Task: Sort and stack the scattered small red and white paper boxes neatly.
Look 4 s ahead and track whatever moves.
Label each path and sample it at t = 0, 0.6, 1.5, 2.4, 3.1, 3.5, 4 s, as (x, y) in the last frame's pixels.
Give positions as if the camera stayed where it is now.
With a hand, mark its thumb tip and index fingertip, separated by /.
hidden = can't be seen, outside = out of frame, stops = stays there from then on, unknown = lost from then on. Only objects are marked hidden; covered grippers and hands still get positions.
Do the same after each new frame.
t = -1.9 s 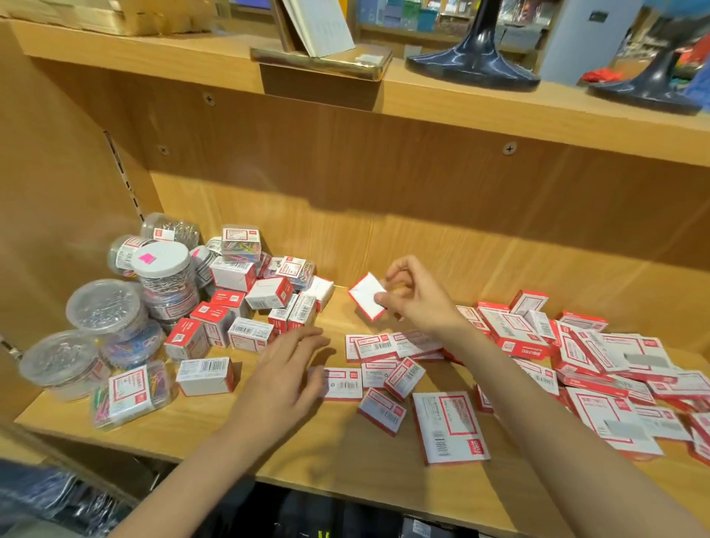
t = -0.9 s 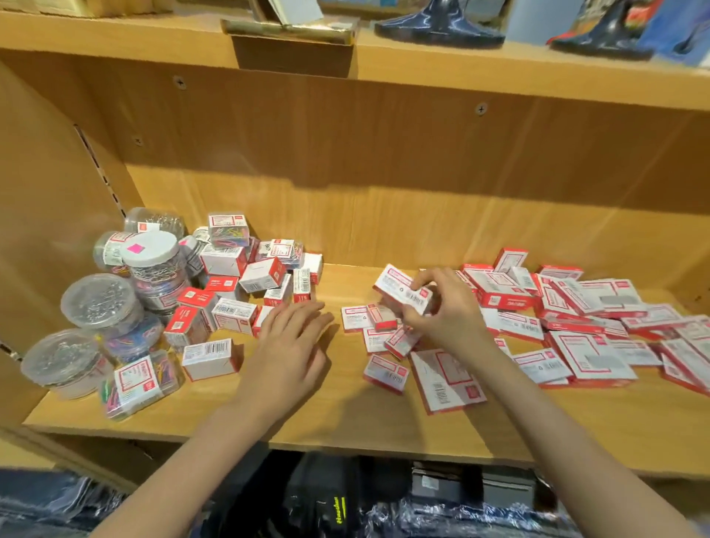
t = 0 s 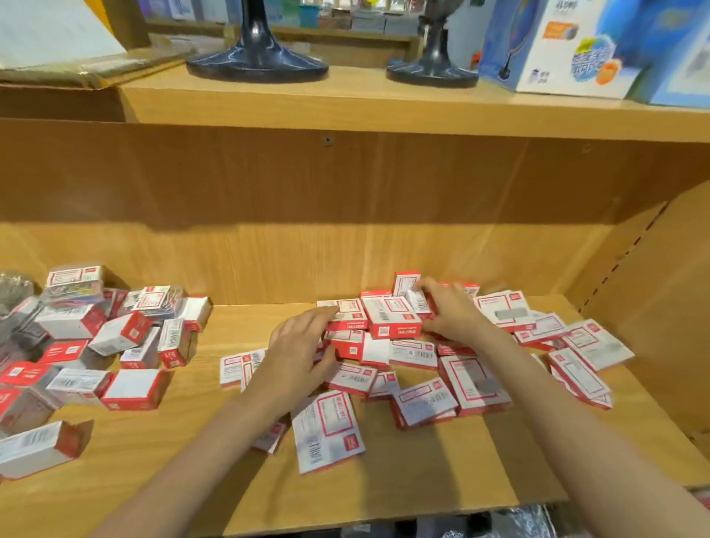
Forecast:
small chunky red and white box: hidden (564, 291) (542, 297) (48, 403) (61, 419) stops
large flat red and white box: (327, 430) (327, 430) (327, 430) (327, 430) (327, 430) (341, 418) (347, 417)
small flat red and white box: (270, 437) (270, 437) (270, 437) (270, 437) (270, 437) (263, 423) hidden
left hand: (341, 345)/(339, 305) (443, 327)/(442, 299) (457, 329)/(461, 312) (25, 507)/(45, 462) (150, 442)/(161, 397) (279, 438)/(287, 370) (318, 362)/(323, 327)
right hand: (418, 322)/(413, 289) (540, 302)/(549, 281) (525, 316)/(530, 276) (79, 410)/(63, 392) (272, 384)/(271, 353) (354, 440)/(330, 392) (401, 334)/(407, 303)

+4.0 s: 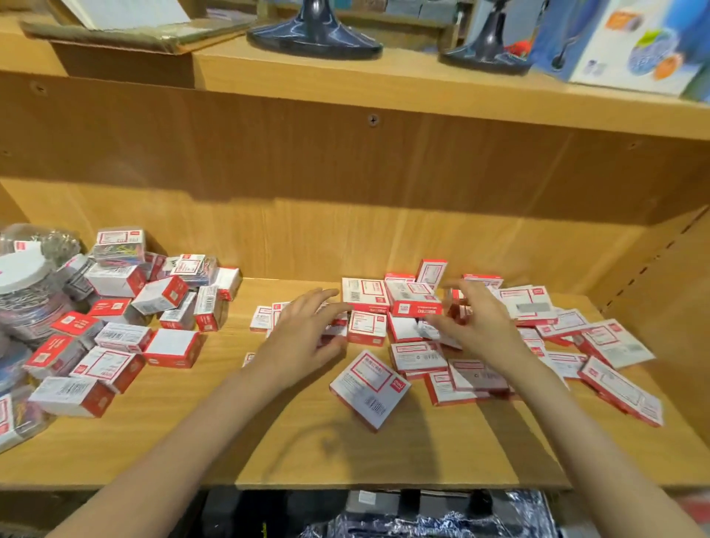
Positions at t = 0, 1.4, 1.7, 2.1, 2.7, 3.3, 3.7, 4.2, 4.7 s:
small chunky red and white box: (367, 327) (382, 292) (254, 284) (164, 317) (158, 330) stops
large thick red and white box: (511, 367) (511, 367) (511, 367) (511, 367) (511, 367) hidden hidden hidden (528, 370)
medium flat red and white box: (365, 294) (365, 294) (365, 294) (365, 294) (365, 294) (365, 294) (365, 294) (399, 299) (374, 300)
slim red and white box: hidden hidden hidden hidden (326, 325) (356, 330) stops
left hand: (347, 335)/(350, 304) (380, 275)/(370, 272) (211, 322)/(212, 319) (118, 380)/(113, 352) (226, 358)/(237, 324) (314, 363)/(319, 329) (336, 348)/(339, 318) (407, 312)/(392, 277) (468, 379)/(464, 333)
right hand: (426, 316)/(434, 287) (389, 307)/(383, 264) (251, 299)/(260, 283) (167, 313)/(182, 289) (321, 348)/(308, 307) (435, 285)/(451, 282) (462, 333)/(467, 320) (479, 344)/(477, 313) (533, 407)/(514, 342)

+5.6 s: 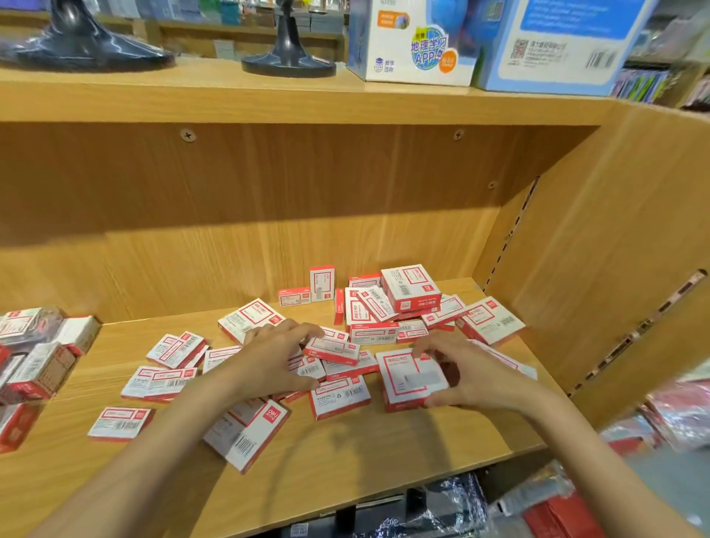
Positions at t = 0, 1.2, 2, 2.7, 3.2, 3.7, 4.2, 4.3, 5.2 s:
large thick red and white box: (410, 287) (465, 248) (459, 281) stops
small flat red and white box: (120, 423) (120, 423) (120, 423) (120, 423) (120, 423) (120, 423) (128, 421) (130, 421) (77, 450)
small flat red and white box: (181, 348) (181, 348) (181, 348) (181, 348) (181, 348) (181, 348) (181, 348) (181, 348) (197, 378)
left hand: (325, 377)/(328, 327) (370, 330)/(381, 295) (372, 330)/(381, 293) (343, 322)/(357, 315) (328, 332)/(330, 326) (284, 360)/(288, 332) (150, 406)/(149, 374) (140, 418)/(143, 385) (56, 468)/(68, 420)
right hand: (417, 401)/(409, 360) (471, 243)/(477, 222) (478, 284)/(478, 282) (421, 312)/(437, 292) (354, 322)/(365, 292) (344, 331)/(344, 303) (278, 373)/(273, 344) (238, 393)/(232, 362) (158, 417)/(146, 376)

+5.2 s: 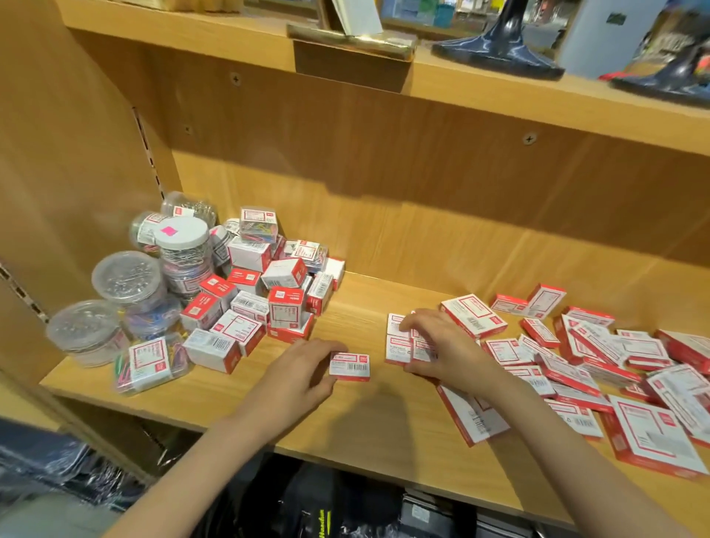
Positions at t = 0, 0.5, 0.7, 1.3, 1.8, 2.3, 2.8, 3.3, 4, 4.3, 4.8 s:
large flat red and white box: (475, 415) (475, 415) (475, 415) (472, 406) (572, 321) stops
large thick red and white box: (655, 435) (655, 435) (655, 435) (655, 435) (655, 435) (655, 435) (655, 435) (655, 435) (657, 439) (698, 440) (657, 397)
small flat red and white box: (349, 366) (391, 318) (421, 313) (422, 312) (404, 311) (399, 315) (446, 334) (450, 333) stops
slim red and white box: (414, 340) (414, 340) (414, 340) (419, 342) (412, 340) (408, 355) (433, 368) (414, 361) stops
small flat red and white box: (422, 345) (538, 306) (576, 332) hidden hidden hidden hidden hidden hidden hidden hidden
left hand: (339, 373)/(350, 340) (379, 332)/(379, 308) (404, 323)/(411, 309) (440, 363)/(432, 324) (435, 346)/(411, 321) (434, 370)/(408, 315) (448, 375)/(459, 340) (500, 367)/(500, 350) (622, 415)/(585, 366) (608, 416)/(579, 363) (625, 377)/(646, 359)
right hand: (401, 365)/(397, 328) (547, 304)/(555, 297) (583, 328)/(590, 324) (479, 433)/(460, 365) (563, 336)/(585, 312) (454, 354)/(440, 322) (544, 324)/(540, 312) outside/(702, 409) (662, 476)/(654, 406) (709, 467)/(705, 423) (686, 367)/(662, 389)

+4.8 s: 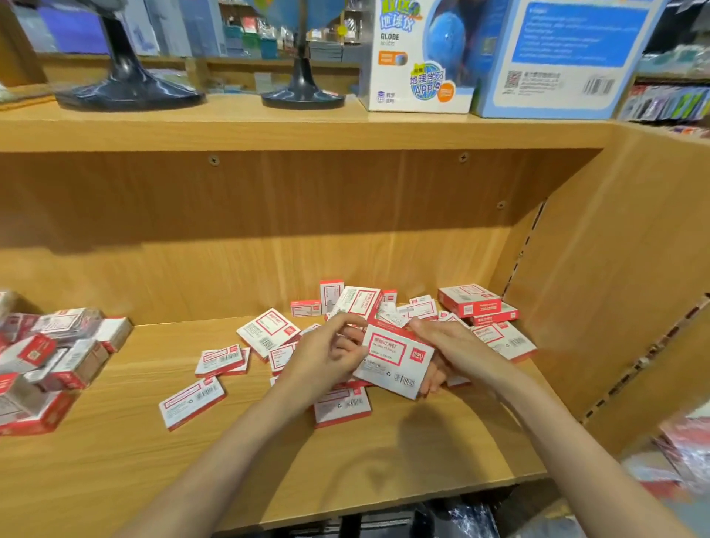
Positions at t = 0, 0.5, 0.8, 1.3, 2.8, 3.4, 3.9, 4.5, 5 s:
large thick red and white box: (393, 358) (455, 327) (434, 324) (417, 333) hidden hidden hidden hidden hidden
small chunky red and white box: (112, 333) (112, 333) (112, 333) (112, 333) (112, 333) (110, 340) (132, 342) (109, 333) (98, 329)
small chunky red and white box: (80, 363) (80, 363) (80, 363) (80, 363) (84, 369) (68, 386) stops
left hand: (367, 350)/(370, 329) (377, 381)/(386, 350) (371, 384)/(372, 369) (335, 370)/(325, 331) outside outside outside/(8, 368) outside/(9, 362) outside/(14, 362)
right hand: (404, 324)/(400, 349) (462, 325)/(470, 314) (449, 361)/(451, 334) (400, 329)/(397, 303) (99, 388)/(105, 358) (95, 355)/(97, 331) (120, 350)/(111, 331) (88, 351)/(89, 314) (77, 348)/(81, 307)

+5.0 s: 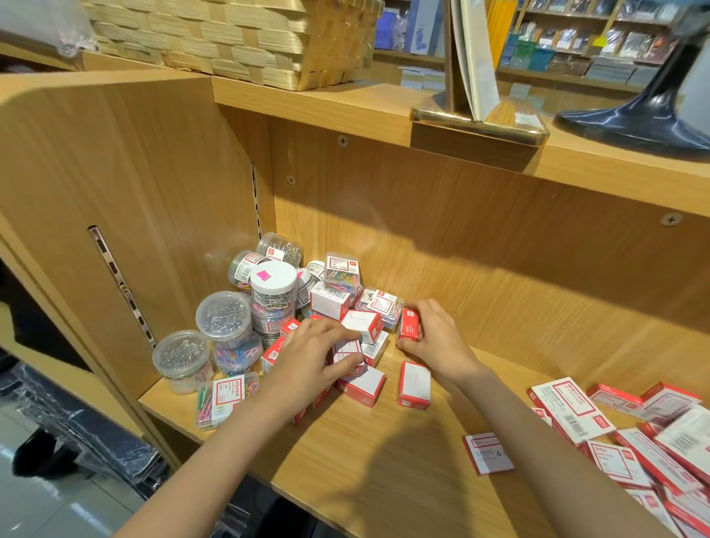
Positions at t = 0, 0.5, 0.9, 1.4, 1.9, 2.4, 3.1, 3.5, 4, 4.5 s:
small chunky red and white box: (409, 324) (406, 324) (418, 328) (421, 337) (411, 336) stops
small chunky red and white box: (415, 384) (415, 384) (415, 384) (415, 384) (415, 384) (415, 384) (420, 363) (429, 377) (441, 348) (418, 320)
right hand: (394, 335)/(402, 297) (391, 334)/(404, 309) (401, 339)/(415, 313) (408, 352)/(423, 326) (402, 338)/(421, 330) (410, 338)/(418, 325) (402, 385)/(406, 337) (420, 396)/(409, 341) (431, 365)/(436, 334) (424, 333)/(427, 319)

